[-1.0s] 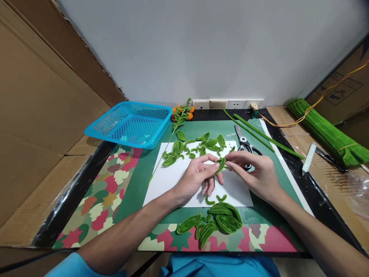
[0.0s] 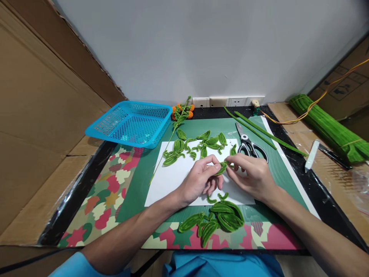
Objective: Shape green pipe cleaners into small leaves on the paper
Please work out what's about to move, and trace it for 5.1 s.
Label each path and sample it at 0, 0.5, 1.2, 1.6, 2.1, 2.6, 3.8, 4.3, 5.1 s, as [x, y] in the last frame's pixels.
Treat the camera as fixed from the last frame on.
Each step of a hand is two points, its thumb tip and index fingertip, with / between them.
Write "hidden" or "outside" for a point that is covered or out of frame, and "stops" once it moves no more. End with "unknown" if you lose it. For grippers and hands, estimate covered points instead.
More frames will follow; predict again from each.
green pipe cleaner leaf: [221, 168] [221, 168] [221, 167] [217, 168] [217, 170] [220, 170] [215, 167] [214, 167] [214, 164]
left hand: [224, 163]/[219, 172] [225, 164]/[220, 172] [224, 163]/[222, 169] [226, 165]/[222, 169] [224, 167]/[219, 171] [226, 167]/[220, 170] [226, 166]/[221, 170] [225, 168]/[221, 172] [226, 164]/[220, 163]
right hand: [229, 165]/[226, 166] [229, 167]/[228, 172] [226, 168]/[228, 175] [228, 169]/[225, 168] [228, 172]/[221, 168] [229, 170]/[223, 167] [229, 165]/[226, 170] [227, 166]/[224, 168] [228, 164]/[226, 165]

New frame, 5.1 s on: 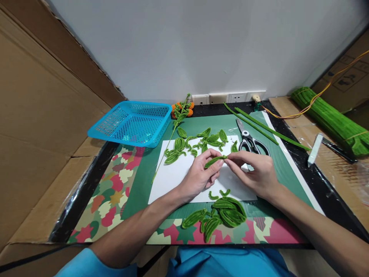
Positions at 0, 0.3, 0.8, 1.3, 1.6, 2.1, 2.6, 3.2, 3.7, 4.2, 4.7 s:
green pipe cleaner leaf: [214, 161] [214, 161] [213, 162] [214, 165] [214, 165] [213, 165] [215, 165] [213, 164] [212, 166] stops
left hand: [226, 160]/[221, 160] [225, 160]/[222, 161] [225, 163]/[222, 164] [227, 166]/[224, 168] [227, 167]/[226, 165] [225, 167]/[226, 167] [227, 167]/[227, 169] stops
right hand: [229, 161]/[227, 162] [230, 163]/[225, 163] [238, 163]/[223, 160] [238, 168]/[228, 163] [238, 169]/[228, 164] [236, 164]/[225, 163] [229, 165]/[230, 171] [231, 165]/[226, 164] [232, 167]/[225, 168] [228, 167]/[226, 172] [224, 163]/[227, 174]

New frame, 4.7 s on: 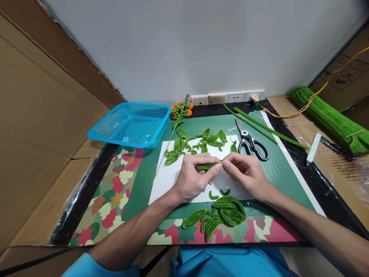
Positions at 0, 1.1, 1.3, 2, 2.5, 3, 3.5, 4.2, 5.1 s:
green pipe cleaner leaf: [209, 166] [209, 163] [209, 165] [211, 164] [212, 166] [218, 166] [216, 165] [215, 168] [214, 170]
left hand: [225, 166]/[225, 170] [223, 164]/[224, 167] [221, 164]/[223, 166] [220, 161]/[222, 164] [227, 168]/[224, 180] [216, 172]/[224, 170] [226, 166]/[224, 174] [227, 167]/[227, 174] [225, 170]/[229, 171]
right hand: [223, 163]/[226, 174] [223, 157]/[231, 171] [222, 157]/[231, 169] [225, 161]/[228, 170] [230, 167]/[227, 172] [220, 162]/[228, 176] [228, 169]/[227, 176] [227, 168]/[227, 176] [227, 168]/[234, 177]

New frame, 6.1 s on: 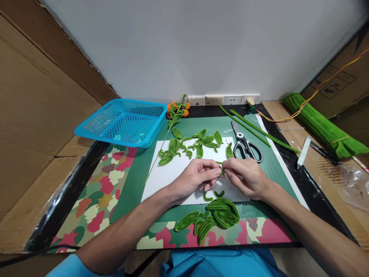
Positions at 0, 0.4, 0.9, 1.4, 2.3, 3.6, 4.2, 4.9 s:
green pipe cleaner leaf: [216, 173] [217, 172] [205, 172] [204, 172] [226, 167] [232, 164] [226, 167] [221, 163]
left hand: [224, 170]/[219, 178] [226, 174]/[221, 175] [221, 171]/[217, 173] [217, 171]/[220, 171] [227, 178]/[217, 180] [226, 170]/[223, 179] [225, 177]/[213, 179] [222, 171]/[209, 177]
right hand: [227, 172]/[222, 174] [225, 173]/[223, 178] [220, 169]/[222, 181] [216, 164]/[222, 179] [224, 161]/[239, 178] [227, 159]/[238, 175] [223, 165]/[234, 179] [220, 161]/[230, 173]

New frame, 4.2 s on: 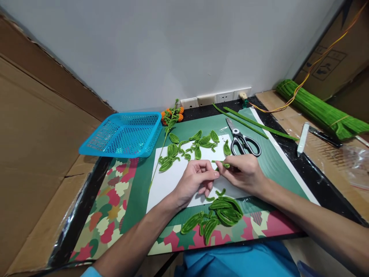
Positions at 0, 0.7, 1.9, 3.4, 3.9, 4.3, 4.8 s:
green pipe cleaner leaf: [223, 166] [218, 163] [218, 164] [221, 164] [216, 163] [214, 162] [211, 162]
left hand: [223, 176]/[212, 180] [219, 170]/[207, 178] [216, 167]/[210, 179] [218, 167]/[212, 172] [212, 161]/[214, 170] [215, 164]/[212, 164] [210, 159]/[209, 165]
right hand: [219, 165]/[232, 177] [216, 161]/[228, 172] [220, 159]/[231, 173] [223, 164]/[221, 164] [228, 172]/[209, 175] [223, 174]/[213, 174] [217, 165]/[217, 157]

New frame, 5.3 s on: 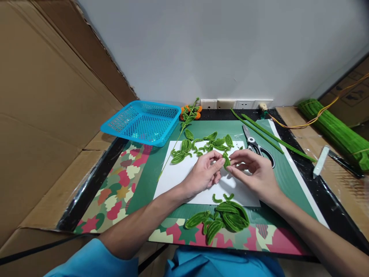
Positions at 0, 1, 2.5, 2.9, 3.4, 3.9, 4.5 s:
left hand: [227, 158]/[223, 164] [230, 164]/[227, 167] stops
right hand: [228, 167]/[231, 160] [230, 165]/[232, 159] [231, 165]/[233, 159] [229, 168]/[231, 156] [236, 165]/[236, 151] [235, 165]/[236, 151] [233, 165]/[231, 150]

